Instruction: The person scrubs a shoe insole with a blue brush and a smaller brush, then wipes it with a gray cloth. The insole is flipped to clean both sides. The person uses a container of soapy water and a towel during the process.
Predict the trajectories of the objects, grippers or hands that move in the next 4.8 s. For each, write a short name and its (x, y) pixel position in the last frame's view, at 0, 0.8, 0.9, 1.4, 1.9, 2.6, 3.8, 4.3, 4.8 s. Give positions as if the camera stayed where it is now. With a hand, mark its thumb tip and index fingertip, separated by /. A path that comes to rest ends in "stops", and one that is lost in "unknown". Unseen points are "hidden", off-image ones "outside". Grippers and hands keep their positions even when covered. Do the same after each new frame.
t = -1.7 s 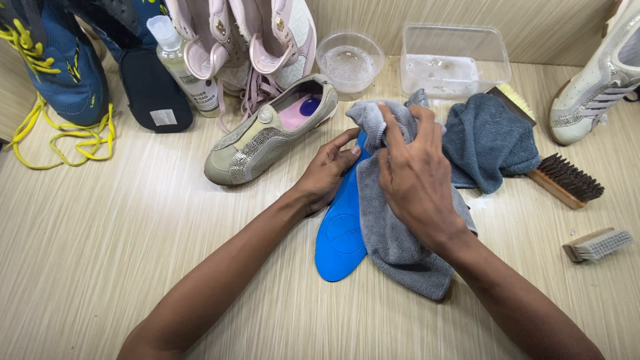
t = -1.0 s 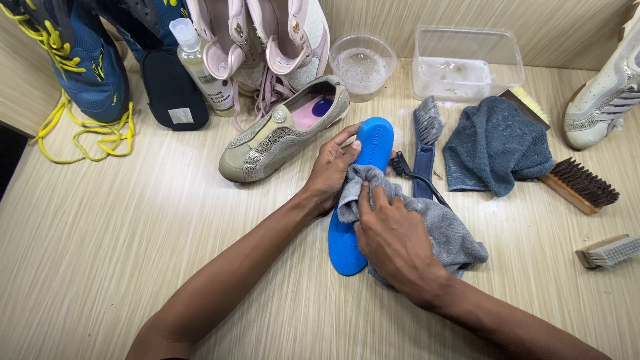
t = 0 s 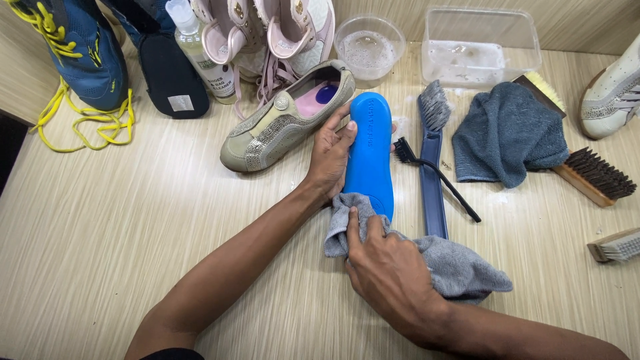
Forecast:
blue and gray insole: (368, 172) (359, 181) (362, 180) (351, 197) (355, 187) (356, 192) (357, 199) (358, 197) (370, 206)
gray cloth: (440, 258) (414, 275) (425, 264) (395, 225) (427, 261) (403, 231) (419, 308) (380, 251) (446, 285)
left hand: (357, 123)/(357, 99) (355, 116)/(376, 102) (364, 121)/(382, 102) (370, 131)/(380, 140) (374, 127)/(379, 94) (331, 123)/(375, 126) (344, 105)/(383, 110) (358, 116)/(381, 116) (382, 119)/(395, 133)
right hand: (346, 258)/(348, 208) (380, 210)/(383, 178) (392, 193)/(392, 169) (369, 176)/(380, 121) (345, 272)/(336, 227) (365, 172)/(379, 161) (398, 277)/(408, 262) (372, 286)/(374, 234) (373, 183)/(391, 151)

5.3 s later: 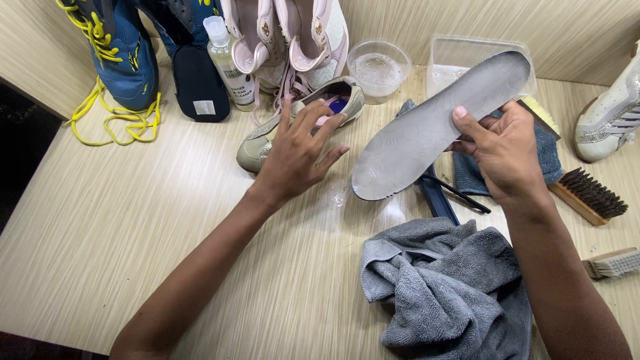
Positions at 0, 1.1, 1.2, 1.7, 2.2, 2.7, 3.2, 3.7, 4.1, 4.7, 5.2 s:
blue and gray insole: (438, 124) (369, 166) (366, 163) (364, 171) (373, 187) (373, 182) (372, 184) (369, 188) (369, 195) stops
long blue brush: (432, 188) (432, 188) (432, 188) (478, 142) (480, 160) (485, 149) (489, 152) (489, 138) (485, 144) (492, 137) (460, 154)
small black brush: (455, 191) (455, 191) (455, 191) (460, 179) (463, 205) stops
left hand: (349, 148)/(343, 116) (358, 172)/(376, 162) (357, 169)/(374, 156) (362, 157)/(372, 150) (377, 177)/(385, 160) (373, 176)/(381, 157) (373, 177)/(382, 155) (375, 182)/(383, 158) (376, 191)/(384, 169) (373, 193)/(381, 163) (375, 189)/(386, 157)
right hand: (458, 110)/(472, 100) (444, 133)/(449, 144) (432, 157)/(440, 167) (458, 141)/(470, 137) (423, 158)/(427, 131) (426, 140)/(434, 113) (418, 146)/(444, 134) (447, 120)/(454, 132) (447, 131)/(455, 150) (455, 120)/(459, 146) (426, 135)/(427, 160)

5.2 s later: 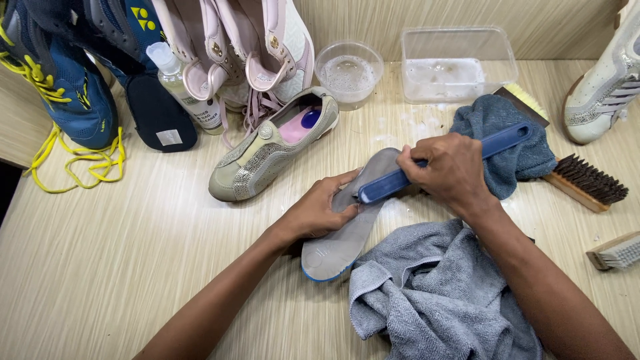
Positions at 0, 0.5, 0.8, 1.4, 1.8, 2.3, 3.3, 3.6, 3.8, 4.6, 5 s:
blue and gray insole: (355, 215) (356, 218) (358, 216) (355, 219) (355, 221) (355, 221) (352, 219) (352, 215) (357, 202) (341, 205) (324, 261)
gray cloth: (440, 292) (440, 292) (440, 292) (440, 292) (440, 292) (440, 292) (440, 292) (440, 292) (440, 292) (403, 248) (395, 218)
long blue brush: (445, 163) (455, 155) (496, 134) (476, 144) (476, 149) (476, 150) (469, 157) (499, 133) (509, 137) stops
left hand: (361, 207)/(369, 169) (373, 197)/(378, 170) (371, 204)/(357, 157) (368, 206)/(366, 167) (366, 207)/(363, 169) (365, 205)/(367, 170) (363, 204)/(362, 169) (366, 200)/(359, 163) (360, 184)/(360, 153) (364, 221)/(366, 174) (359, 219)/(357, 188)
right hand: (408, 141)/(413, 167) (403, 129)/(420, 136) (434, 107)/(473, 136) (437, 121)/(443, 153) (455, 120)/(453, 142) (457, 121)/(454, 144) (450, 131)/(445, 157) (468, 100)/(479, 126) (465, 109)/(479, 108) (436, 244)/(409, 190) (380, 213)/(347, 172)

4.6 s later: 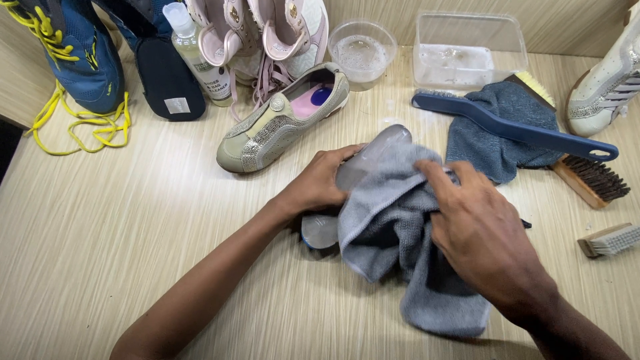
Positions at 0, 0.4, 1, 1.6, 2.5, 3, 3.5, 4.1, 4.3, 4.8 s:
blue and gray insole: (348, 180) (328, 234) (327, 180) (319, 179) (346, 193) (336, 197) (333, 203) (370, 145) (380, 145) (337, 171)
gray cloth: (405, 225) (398, 196) (438, 184) (424, 151) (385, 184) (392, 186) (395, 186) (425, 186) (436, 184) (426, 187)
left hand: (370, 196)/(374, 152) (364, 195)/(364, 166) (321, 191)/(329, 172) (312, 187)/(319, 162) (339, 192)/(351, 175) (319, 199)/(332, 185) (326, 203)/(337, 197) (313, 121)/(332, 105) (313, 118)/(332, 114) (309, 114)/(358, 130)
right hand: (440, 219)/(417, 166) (386, 190)/(357, 148) (385, 174)/(373, 138) (424, 106)/(410, 96) (392, 155)/(381, 165) (391, 179)/(388, 175) (372, 168)/(387, 142) (442, 121)/(448, 140) (468, 111)/(474, 133) (355, 190)/(342, 151)

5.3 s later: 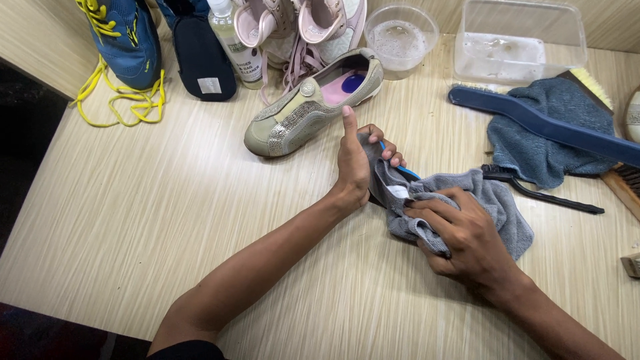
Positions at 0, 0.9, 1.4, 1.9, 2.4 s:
blue and gray insole: (378, 172) (403, 148) (385, 176) (395, 190) (408, 165)
gray cloth: (465, 208) (479, 209) (482, 242) (482, 213) (512, 215)
left hand: (340, 108)/(373, 141) (392, 141)/(377, 102) (355, 119)/(384, 103) (374, 115)/(406, 106) (347, 109)/(391, 96)
right hand: (415, 240)/(405, 217) (440, 199)/(436, 145) (423, 262)/(390, 227) (443, 216)/(432, 148) (420, 202)/(429, 154)

